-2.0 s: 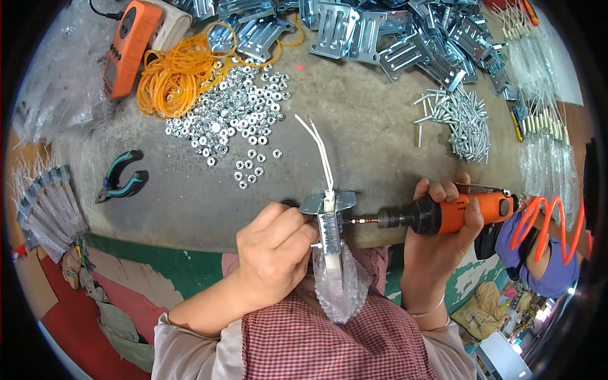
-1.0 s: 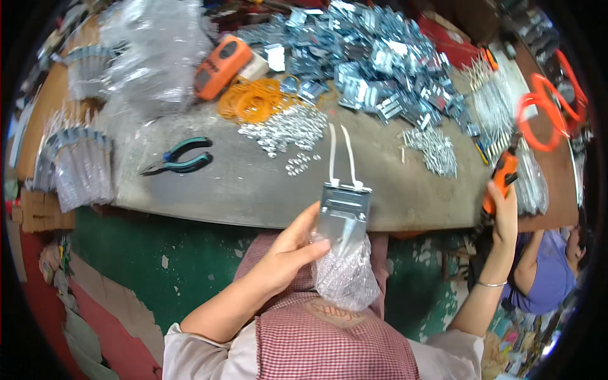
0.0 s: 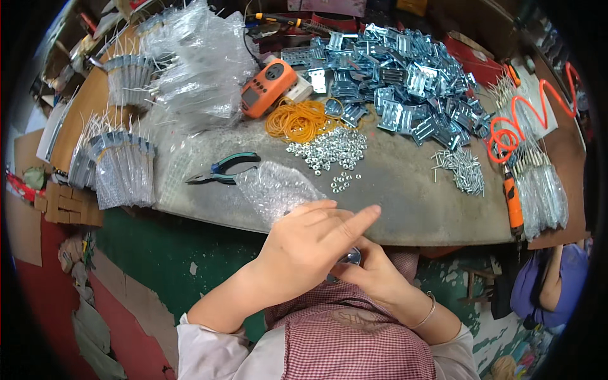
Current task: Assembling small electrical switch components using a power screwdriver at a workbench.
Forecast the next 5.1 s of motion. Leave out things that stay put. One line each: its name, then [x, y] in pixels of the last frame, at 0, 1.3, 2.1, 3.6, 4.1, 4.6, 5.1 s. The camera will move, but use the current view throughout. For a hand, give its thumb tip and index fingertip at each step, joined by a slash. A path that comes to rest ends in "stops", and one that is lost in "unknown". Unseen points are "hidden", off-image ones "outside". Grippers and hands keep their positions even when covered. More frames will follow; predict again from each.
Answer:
bubble-wrapped component with white wires: [290, 201] [253, 196] [338, 162] [89, 169] [101, 164] [95, 160] hidden
stack of banded bubble-wrapped components: [123, 171] [123, 171] [123, 171] [123, 171] [128, 169] [127, 164] [136, 161]
yellow rubber band: hidden [334, 109] [334, 224] [90, 167] [101, 160] hidden hidden
left hand: [348, 240]/[372, 204] [278, 235]/[276, 209] [313, 189]/[296, 171] [104, 157]/[74, 156] [114, 156]/[83, 149] [105, 160]/[81, 155] [115, 166]/[115, 160]
right hand: [331, 269]/[326, 246] [341, 116]/[351, 118] [356, 306]/[317, 285] [369, 270]/[344, 273] [459, 341]/[422, 377] outside outside

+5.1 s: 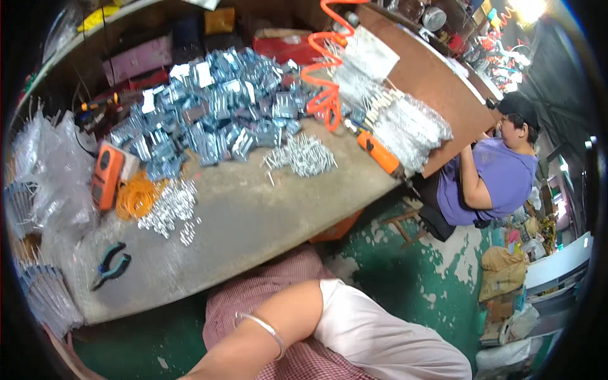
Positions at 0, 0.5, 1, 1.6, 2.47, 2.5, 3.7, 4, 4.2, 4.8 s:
stack of banded bubble-wrapped components: [49, 297] [49, 301] [40, 289] [25, 215] hidden hidden hidden hidden hidden hidden
bubble-wrapped component with white wires: hidden hidden hidden hidden hidden hidden [194, 241] [192, 235] [229, 215] [224, 233]

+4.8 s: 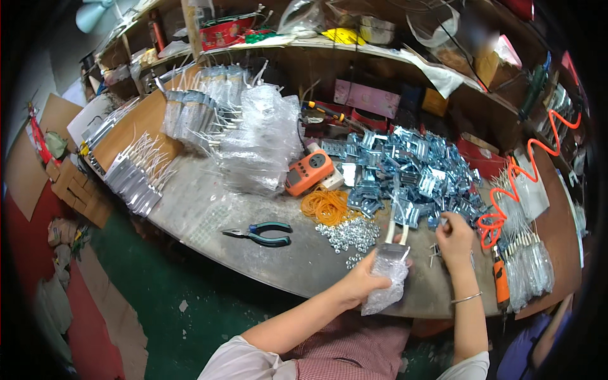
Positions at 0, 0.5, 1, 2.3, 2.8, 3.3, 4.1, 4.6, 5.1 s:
bubble-wrapped component with white wires: [387, 277] [373, 302] [380, 316] [360, 313] [377, 320] [380, 326] [393, 304] stops
ribbed metal bracket: [440, 222] [428, 277] [400, 283] [371, 281] [388, 286] [395, 287] [409, 266] [409, 272] [410, 271]
ribbed metal bracket: hidden hidden hidden hidden hidden hidden [401, 199] [396, 262] [397, 266]
left hand: [394, 283]/[400, 246] [386, 283]/[391, 277] [393, 304]/[397, 300] [355, 277]/[376, 295] [378, 287]/[396, 297] [390, 310]/[398, 301] [391, 214]/[405, 200] [386, 270]/[400, 252] [384, 271]/[406, 249]
right hand: [444, 227]/[445, 217] [439, 282]/[444, 274] [415, 282]/[420, 277] [428, 264]/[433, 258] [411, 299]/[413, 291] [395, 303]/[398, 296] [389, 306]/[413, 270] [394, 307]/[413, 271] unknown

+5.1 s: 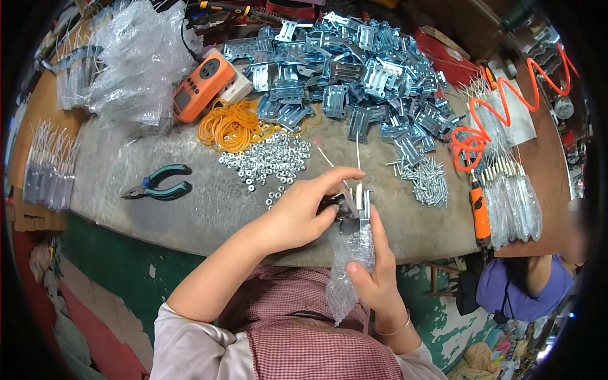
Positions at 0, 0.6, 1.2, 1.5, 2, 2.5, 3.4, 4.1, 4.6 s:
orange power screwdriver: [480, 214] [480, 214] [480, 214] [480, 214] [480, 214] [474, 216] [422, 222] [416, 220] [416, 218]
bubble-wrapped component with white wires: [349, 257] [351, 257] [349, 255] [348, 254] [328, 263] [325, 277] [331, 260] stops
ribbed metal bracket: [365, 209] [367, 209] [359, 205] [356, 204] [330, 211] [327, 221] [329, 217] stops
ribbed metal bracket: [346, 202] [353, 204] [348, 201] [347, 203] [315, 210] [316, 220] [319, 219] [313, 218] [313, 218]
small silver nut: hidden hidden hidden hidden hidden hidden hidden [271, 205] [282, 216]
left hand: [328, 211]/[356, 178] [331, 205]/[358, 180] [334, 200]/[347, 178] [338, 232]/[344, 204] [323, 254]/[315, 218] [318, 262]/[310, 230] [327, 265]/[314, 224] [266, 216]/[266, 201] [276, 222]/[275, 210]

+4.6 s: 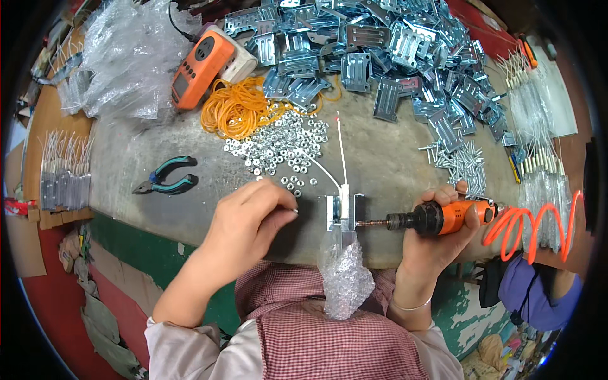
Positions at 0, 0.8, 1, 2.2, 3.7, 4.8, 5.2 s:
orange power screwdriver: [448, 217] [447, 220] [446, 220] [445, 220] [449, 227] [447, 238] [449, 234]
bubble-wrapped component with white wires: [344, 258] [343, 259] [343, 258] [341, 261] [349, 269] [347, 284] [326, 273]
ribbed metal bracket: [351, 212] [350, 215] [349, 215] [345, 219] [347, 227] [348, 247] [320, 237]
ribbed metal bracket: [332, 213] [329, 215] [335, 217] [335, 222] [336, 229] [338, 248] hidden
small silver nut: [295, 211] [327, 231] [327, 228] [330, 235] [332, 240] hidden hidden
left hand: [289, 217]/[287, 205] [322, 235]/[320, 226] [321, 231]/[318, 224] [323, 238]/[322, 229] [337, 259]/[324, 236] [339, 301]/[331, 239] [280, 223]/[286, 209]
right hand: [475, 209]/[464, 187] [475, 212]/[466, 193] [474, 212]/[466, 193] [475, 209]/[463, 190] [479, 217]/[469, 192] [469, 222]/[457, 205] [469, 215]/[457, 200]

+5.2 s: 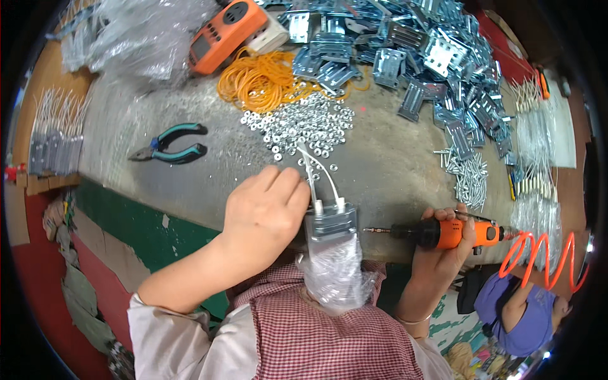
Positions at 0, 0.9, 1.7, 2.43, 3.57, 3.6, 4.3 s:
orange power screwdriver: [450, 234] [450, 219] [461, 202] [461, 203] [457, 233] [457, 233] [492, 256]
bubble-wrapped component with white wires: [335, 259] hidden hidden [227, 222] [374, 238] [376, 239] [457, 274]
ribbed metal bracket: [333, 222] hidden hidden hidden [390, 188] [391, 188] [466, 278]
left hand: [292, 204]/[300, 190] [287, 206]/[286, 191] [305, 193]/[304, 173] [212, 211]/[215, 199] [371, 169]/[385, 155] [372, 169]/[384, 155] [460, 258]/[490, 257]
right hand: [472, 219]/[462, 204] [477, 203]/[465, 188] [487, 197]/[475, 185] [483, 194]/[473, 186] [480, 227]/[472, 212] [479, 225]/[470, 211] [511, 253]/[508, 233]

